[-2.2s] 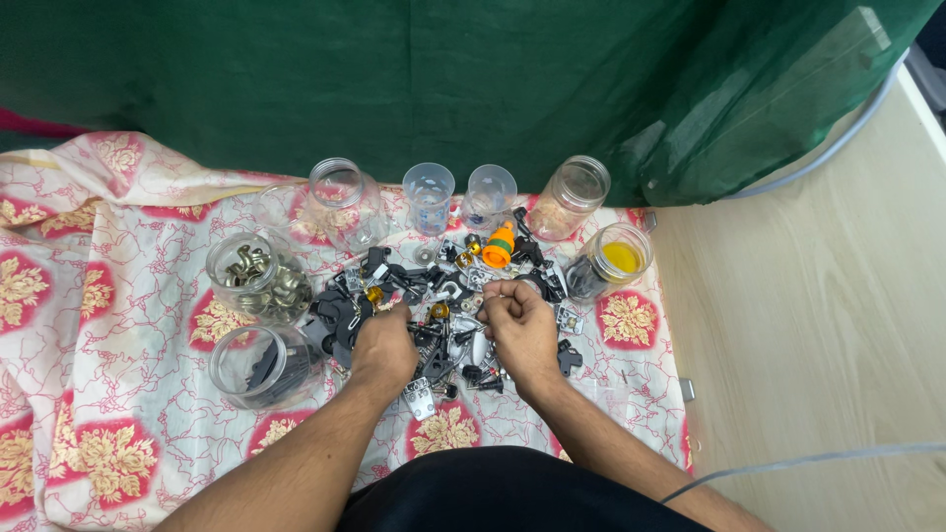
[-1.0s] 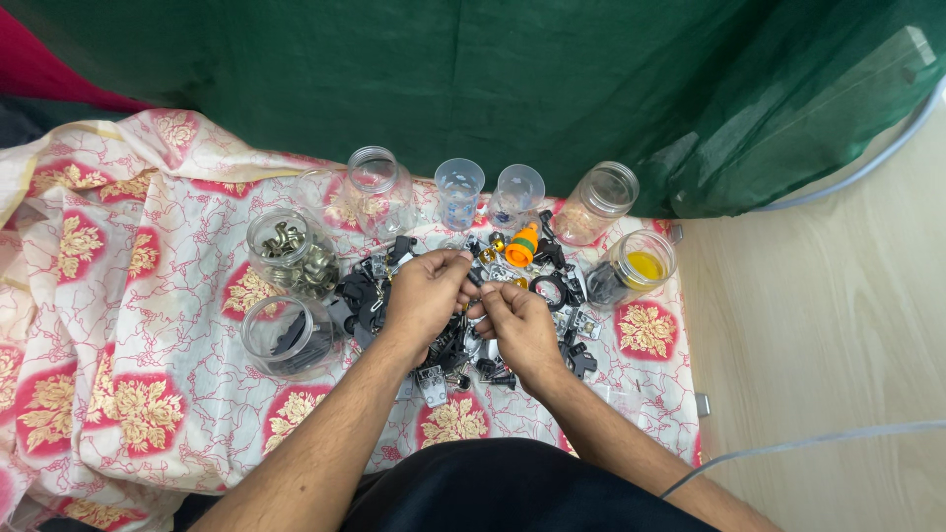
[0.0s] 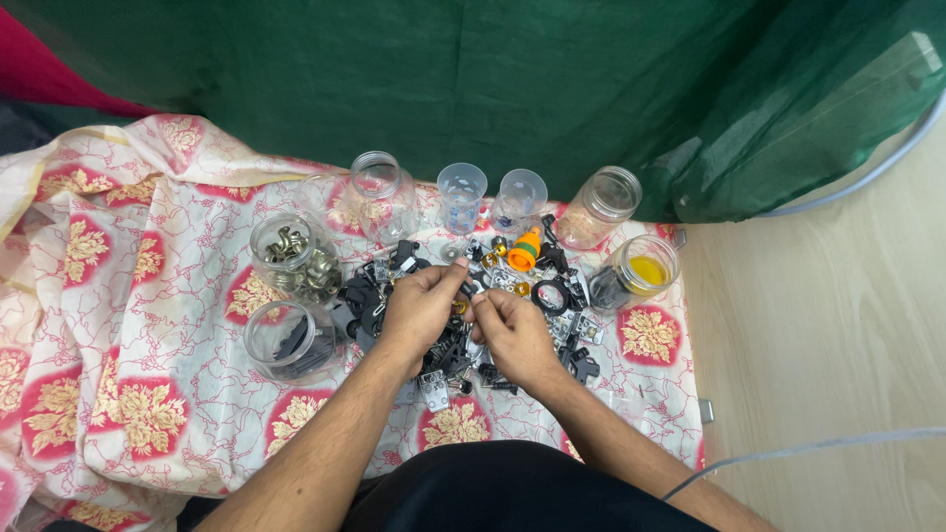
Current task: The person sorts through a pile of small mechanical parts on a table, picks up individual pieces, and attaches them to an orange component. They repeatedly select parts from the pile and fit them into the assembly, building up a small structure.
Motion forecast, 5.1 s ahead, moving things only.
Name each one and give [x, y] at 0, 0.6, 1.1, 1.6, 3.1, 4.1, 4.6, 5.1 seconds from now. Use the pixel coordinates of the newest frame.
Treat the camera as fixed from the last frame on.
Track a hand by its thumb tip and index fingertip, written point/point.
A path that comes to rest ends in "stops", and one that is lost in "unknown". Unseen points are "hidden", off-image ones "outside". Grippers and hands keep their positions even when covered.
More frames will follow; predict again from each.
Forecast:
black bolt: [470, 291] [476, 293] [477, 299] [497, 280] [536, 285] hidden hidden hidden
black bolt: hidden hidden hidden hidden hidden hidden [413, 288] [484, 279]
left hand: [463, 260]/[471, 292] [467, 281]/[473, 321] [472, 283]/[479, 321] [486, 283]/[492, 287] [438, 299]/[441, 299] [431, 299]/[425, 265] [423, 291]/[418, 283] [473, 279]/[477, 287]
right hand: [478, 301]/[469, 321] [494, 275]/[486, 294] [479, 287]/[474, 286] [504, 279]/[505, 276] [513, 273]/[516, 269] [490, 271]/[492, 262] [501, 274]/[503, 263] [484, 292]/[474, 266]

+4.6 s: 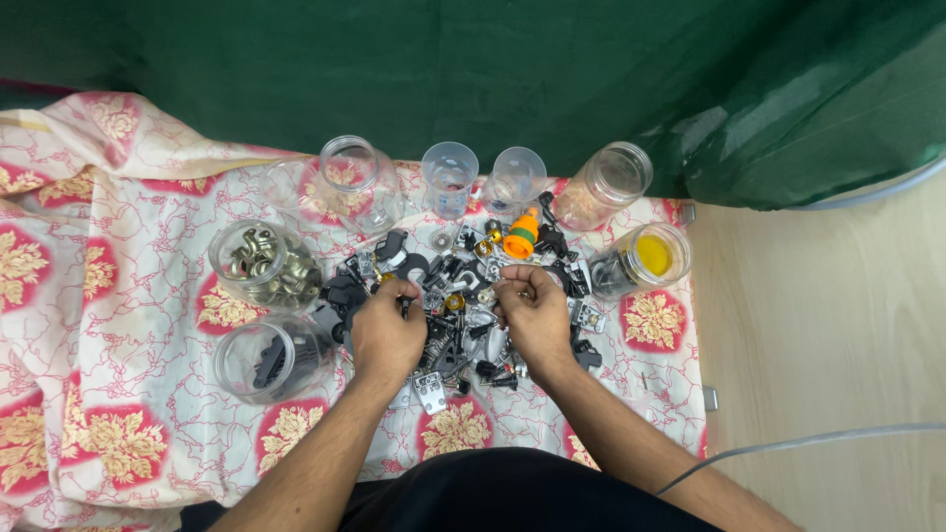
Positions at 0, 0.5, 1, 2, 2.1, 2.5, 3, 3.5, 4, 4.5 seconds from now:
black bolt: [404, 304] [482, 298] [478, 311] [464, 317] [467, 316] [465, 314] [468, 315] [471, 316] [471, 317] [461, 317]
left hand: [415, 307]/[409, 297] [470, 297]/[474, 304] [470, 295]/[472, 321] [454, 298]/[457, 339] [453, 299]/[456, 338] [446, 295]/[445, 337] [455, 300]/[458, 335] [452, 302]/[455, 342] [449, 302]/[454, 342] [434, 301]/[442, 341]
right hand: [500, 288]/[501, 274] [482, 314]/[470, 284] [490, 318]/[489, 314] [481, 321]/[478, 317] [484, 321]/[482, 314] [481, 337]/[480, 302] [488, 321]/[488, 316] [483, 330]/[481, 297] [478, 333]/[479, 302] [476, 328]/[476, 312]

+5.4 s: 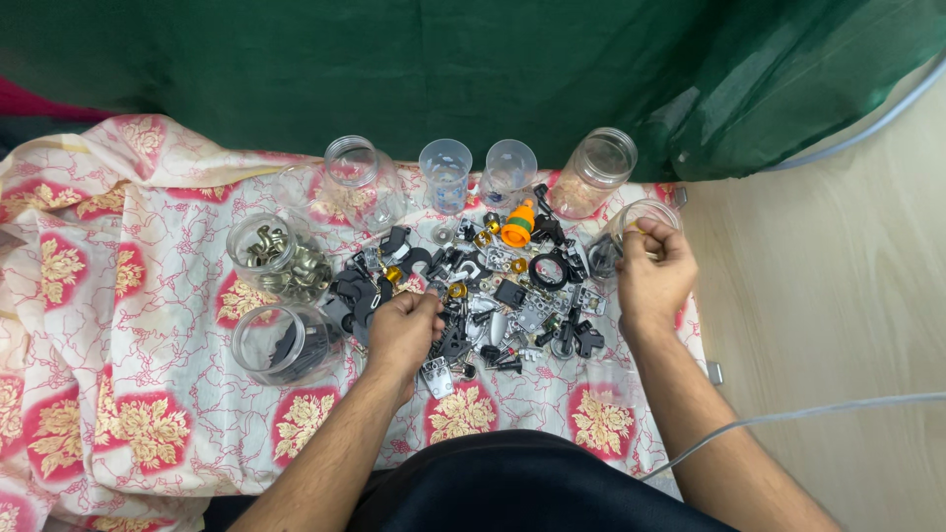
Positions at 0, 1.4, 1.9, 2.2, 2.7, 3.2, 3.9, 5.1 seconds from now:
black bolt: hidden hidden hidden [534, 214] [531, 225] [510, 237] [460, 274] [470, 273]
left hand: [434, 293]/[443, 315] [433, 272]/[440, 290] [428, 282]/[437, 292] [429, 285]/[436, 296] [433, 285]/[440, 297] [446, 286]/[450, 295] [456, 283]/[450, 261] [458, 261]/[467, 292]
right hand: [630, 227]/[636, 222] [532, 223]/[535, 198] [534, 225]/[542, 217] [524, 227]/[542, 202] [519, 242]/[545, 214] [514, 254]/[521, 246] [481, 282]/[472, 275] [479, 262]/[484, 231]

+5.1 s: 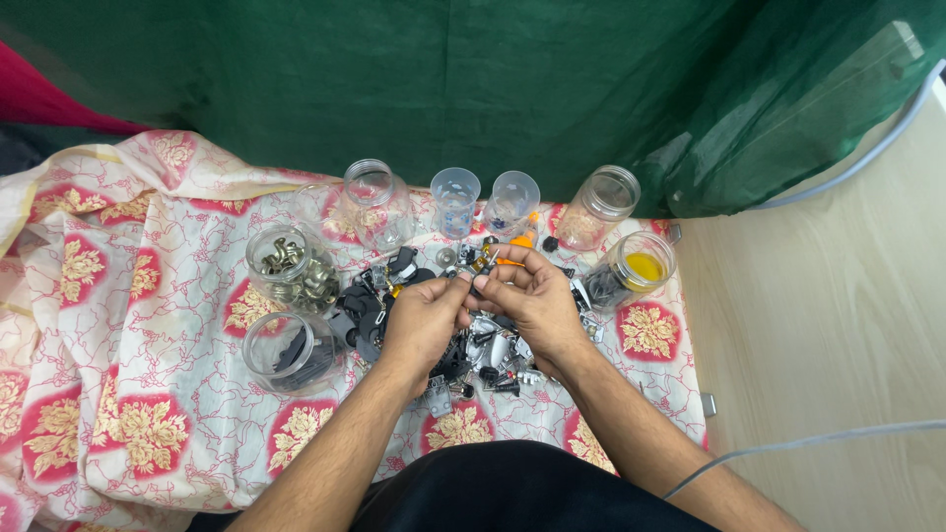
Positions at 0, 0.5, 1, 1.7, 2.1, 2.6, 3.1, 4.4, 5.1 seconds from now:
black bolt: [476, 290] [483, 279] [469, 279] [586, 247] [647, 238] hidden hidden hidden hidden
black bolt: hidden hidden hidden hidden hidden hidden hidden [548, 269] [523, 258]
left hand: [465, 278]/[472, 309] [463, 270]/[465, 262] [446, 275]/[452, 293] [457, 276]/[463, 308] [464, 280]/[469, 308] [462, 286]/[467, 308] [454, 292]/[458, 309] [464, 294]/[469, 307] [498, 274]/[502, 272]
right hand: [485, 280]/[490, 251] [472, 293]/[470, 267] [478, 294]/[477, 259] [582, 245]/[587, 248] [652, 240]/[662, 245] [598, 257]/[599, 258] [541, 287]/[547, 287] [537, 267]/[543, 258] [531, 265]/[533, 237]

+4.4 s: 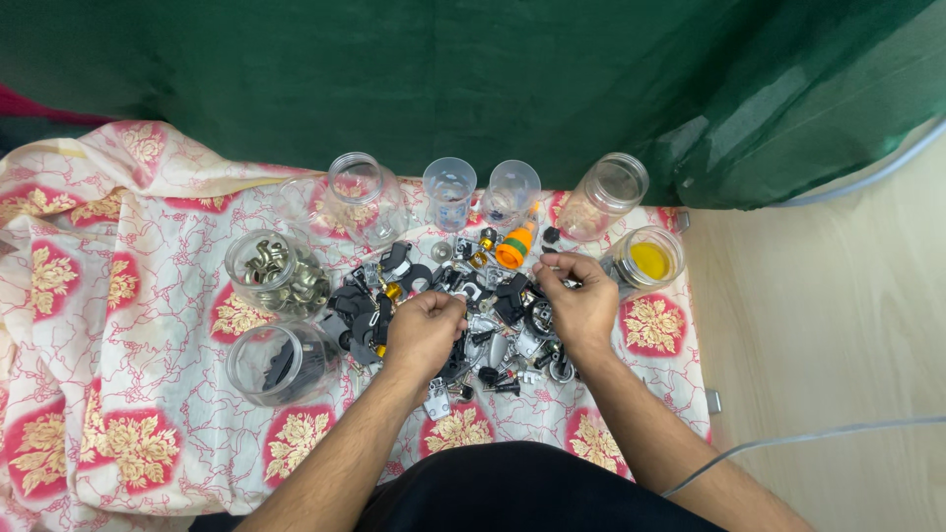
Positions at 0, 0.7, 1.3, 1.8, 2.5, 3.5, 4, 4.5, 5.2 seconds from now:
black bolt: [550, 270] [524, 263] [499, 281] [498, 289] [494, 293] [553, 278] [659, 245] hidden hidden
left hand: [463, 300]/[468, 313] [499, 282]/[502, 278] [487, 300]/[485, 291] [485, 308]/[480, 302] [483, 315]/[481, 305] [482, 317]/[480, 310] [485, 321]/[486, 317] [478, 323]/[479, 320] [454, 311]/[456, 308]
right hand: [538, 268]/[544, 259] [533, 271]/[534, 240] [517, 281]/[514, 263] [515, 284]/[512, 271] [512, 289]/[509, 271] [539, 282]/[552, 266] [643, 244]/[662, 238] [571, 264]/[581, 255] [504, 245]/[549, 221]

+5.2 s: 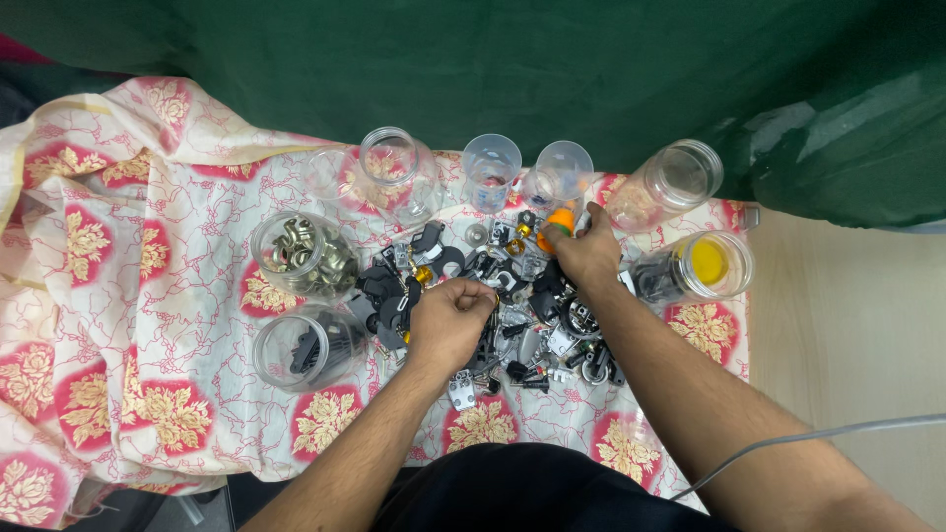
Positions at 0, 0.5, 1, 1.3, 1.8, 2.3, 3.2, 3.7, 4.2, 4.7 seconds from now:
orange and green screwdriver bit holder: [557, 228] [568, 230] [581, 253] [553, 282] [519, 294] [512, 291] [503, 311] [496, 322] [539, 278] [565, 290]
clear cover with orange loop: [573, 199] [574, 208] [592, 217] [553, 234] [506, 249] [488, 241] [468, 247] [463, 249] [455, 246] [466, 246]
left hand: [489, 301]/[491, 297] [490, 298]/[493, 296] [503, 293]/[505, 292] [531, 263]/[512, 233] [499, 261]/[511, 254] [481, 248]/[497, 250] [439, 239]/[486, 249] [433, 241]/[482, 246] [425, 239]/[477, 247] [434, 236]/[485, 250]
right hand: [546, 232]/[596, 209] [561, 238]/[588, 213] [575, 263]/[604, 225] [545, 299]/[570, 242] [513, 307]/[527, 258] [508, 306]/[518, 265] [496, 325]/[496, 277] [496, 333]/[486, 286] [549, 289]/[550, 250] [598, 276]/[558, 251]

